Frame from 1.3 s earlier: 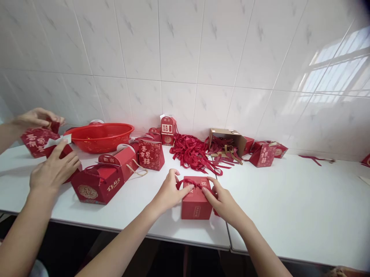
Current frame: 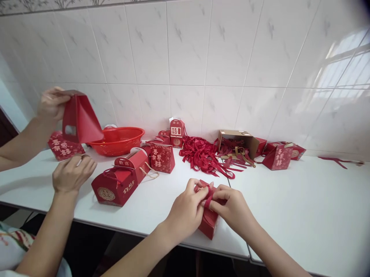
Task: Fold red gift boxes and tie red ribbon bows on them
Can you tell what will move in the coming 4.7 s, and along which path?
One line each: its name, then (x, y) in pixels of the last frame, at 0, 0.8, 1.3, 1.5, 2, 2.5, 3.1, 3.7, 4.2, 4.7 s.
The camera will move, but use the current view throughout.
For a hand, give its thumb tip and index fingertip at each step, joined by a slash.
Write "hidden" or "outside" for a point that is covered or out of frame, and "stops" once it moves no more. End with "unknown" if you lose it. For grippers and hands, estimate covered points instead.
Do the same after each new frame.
red cube gift box: (207, 212) (206, 213) (204, 211) (204, 212) (204, 208) (203, 208) (298, 175) stops
red satin ribbon: (209, 195) (206, 198) (203, 194) (204, 194) (205, 191) (205, 193) (303, 165) stops
plain red gift box with window: (81, 120) (81, 120) (81, 120) (81, 120) (162, 160) (168, 168) (211, 200) (212, 200) (213, 198) (215, 207)
left hand: (202, 200)/(214, 192) (192, 193)/(193, 197) (189, 190)/(183, 192) (193, 192)/(189, 195) (163, 158)/(148, 146) (164, 159)/(153, 149) (200, 193)/(197, 188) (198, 197)/(197, 196) (207, 191)/(205, 196) (206, 209)/(206, 210)
right hand: (210, 201)/(210, 209) (226, 202)/(230, 202) (229, 202)/(233, 202) (226, 200)/(226, 195) (221, 220)/(219, 181) (204, 215)/(205, 186) (230, 174)/(216, 183) (221, 190)/(215, 187) (222, 195)/(217, 192) (216, 210)/(212, 207)

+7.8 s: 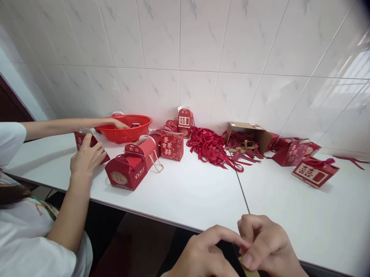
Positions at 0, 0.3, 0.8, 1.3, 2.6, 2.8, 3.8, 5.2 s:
plain red gift box with window: hidden hidden (225, 259) (240, 262) (230, 217) (232, 215) (227, 211) (232, 225)
gold handle strap: (250, 267) (258, 255) (274, 247) (272, 259) (345, 252) (275, 249) (276, 240) (257, 192)
left hand: outside outside (241, 273)/(240, 263) outside (226, 201)/(228, 202) (227, 203)/(225, 195) (219, 195)/(220, 195) (209, 208)/(204, 211)
right hand: (249, 276)/(250, 267) (245, 248)/(252, 248) (245, 224)/(246, 222) (248, 234)/(252, 235) (308, 232)/(313, 228) (260, 223)/(262, 227) (255, 207)/(256, 210) (238, 199)/(250, 204)

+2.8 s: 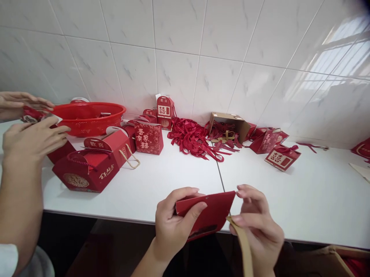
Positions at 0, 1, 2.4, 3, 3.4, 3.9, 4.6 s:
plain red gift box with window: (205, 214) (202, 209) (203, 230) (209, 242) (218, 233) (220, 218) (217, 209)
gold handle strap: (245, 246) (245, 237) (232, 186) (206, 208) (203, 220) (203, 219) (202, 215)
left hand: (201, 201)/(199, 193) (194, 193)/(194, 193) (180, 211)/(168, 221) (200, 194)/(204, 194) (207, 212)/(207, 212) (205, 212)/(206, 211) (205, 205)/(208, 205)
right hand: (232, 220)/(234, 225) (229, 203)/(229, 207) (212, 196)/(224, 200) (212, 225)/(229, 229) (210, 231)/(231, 234) (212, 231)/(231, 224) (209, 230)/(226, 220)

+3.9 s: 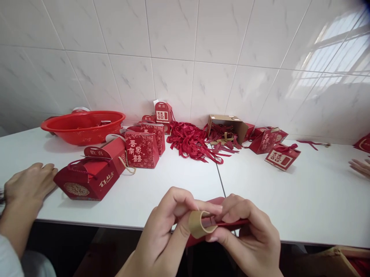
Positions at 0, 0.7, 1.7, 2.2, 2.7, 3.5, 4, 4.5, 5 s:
plain red gift box with window: (213, 223) (209, 216) (209, 215) (204, 211) (199, 209) (200, 214) (253, 191) (294, 173) (294, 173)
gold handle strap: (198, 224) (195, 222) (191, 235) (202, 246) (201, 252) (205, 254) (254, 207) (289, 174) (316, 148)
red floral gift box with gold characters: (141, 149) (141, 149) (141, 149) (141, 149) (141, 149) (141, 149) (141, 149) (145, 153) (189, 206)
left hand: (198, 217)/(200, 216) (200, 210)/(202, 209) (197, 224)/(194, 223) (196, 228)/(192, 219) (194, 232)/(178, 228) (193, 235)/(186, 239) (162, 161)/(158, 152) (157, 155)/(140, 139) (179, 193)/(160, 165)
right hand: (208, 236)/(225, 228) (206, 235)/(221, 225) (209, 240)/(225, 234) (209, 228)/(215, 211) (210, 230)/(216, 230) (213, 237)/(220, 238) unknown

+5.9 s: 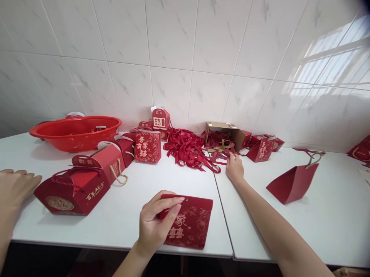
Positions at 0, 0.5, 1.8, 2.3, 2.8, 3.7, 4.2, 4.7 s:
red floral gift box with gold characters: (186, 222) (176, 187) stops
red handle strap with flower end: (227, 158) (221, 156) (224, 227) (213, 245) (215, 262) (215, 259) (214, 256) (206, 239)
left hand: (176, 205)/(184, 201) (172, 183)/(174, 171) (201, 221)/(195, 208) (196, 219)/(195, 214) outside (213, 257)/(214, 257) (210, 258)/(211, 266) (198, 241)/(205, 244)
right hand: (230, 160)/(230, 153) (221, 152)/(222, 150) (238, 228)/(240, 217) (232, 224)/(229, 212) outside (221, 267)/outside (215, 263)/(205, 275) (206, 247)/(201, 251)

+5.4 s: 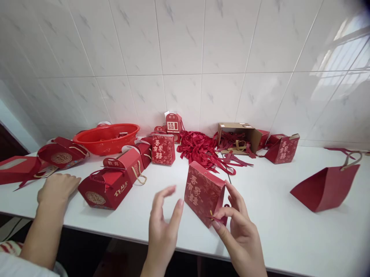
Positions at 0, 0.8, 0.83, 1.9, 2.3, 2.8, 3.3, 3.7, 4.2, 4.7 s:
red floral gift box with gold characters: (203, 194) (207, 206) (206, 207) (226, 236) (222, 233) (223, 231) (228, 238) (219, 234) stops
red handle strap with flower end: (220, 217) (224, 212) (223, 212) (228, 260) (241, 263) (266, 259) (260, 232) (248, 256) (254, 260) (255, 261)
left hand: (180, 199)/(178, 190) (202, 180)/(203, 185) (202, 181)/(203, 185) (228, 267)/(215, 257) (218, 249)/(215, 245) (221, 249)/(218, 247) (223, 261)/(221, 260) (222, 262)/(220, 257) (222, 260)/(217, 258) (222, 260)/(216, 259)
right hand: (216, 218)/(214, 220) (216, 207)/(215, 209) (215, 208)/(215, 209) (230, 258)/(240, 236) (252, 260)/(246, 225) (281, 260)/(283, 268) (263, 232)/(259, 215) (235, 248)/(222, 239) (237, 251)/(231, 238) (239, 254)/(233, 244)

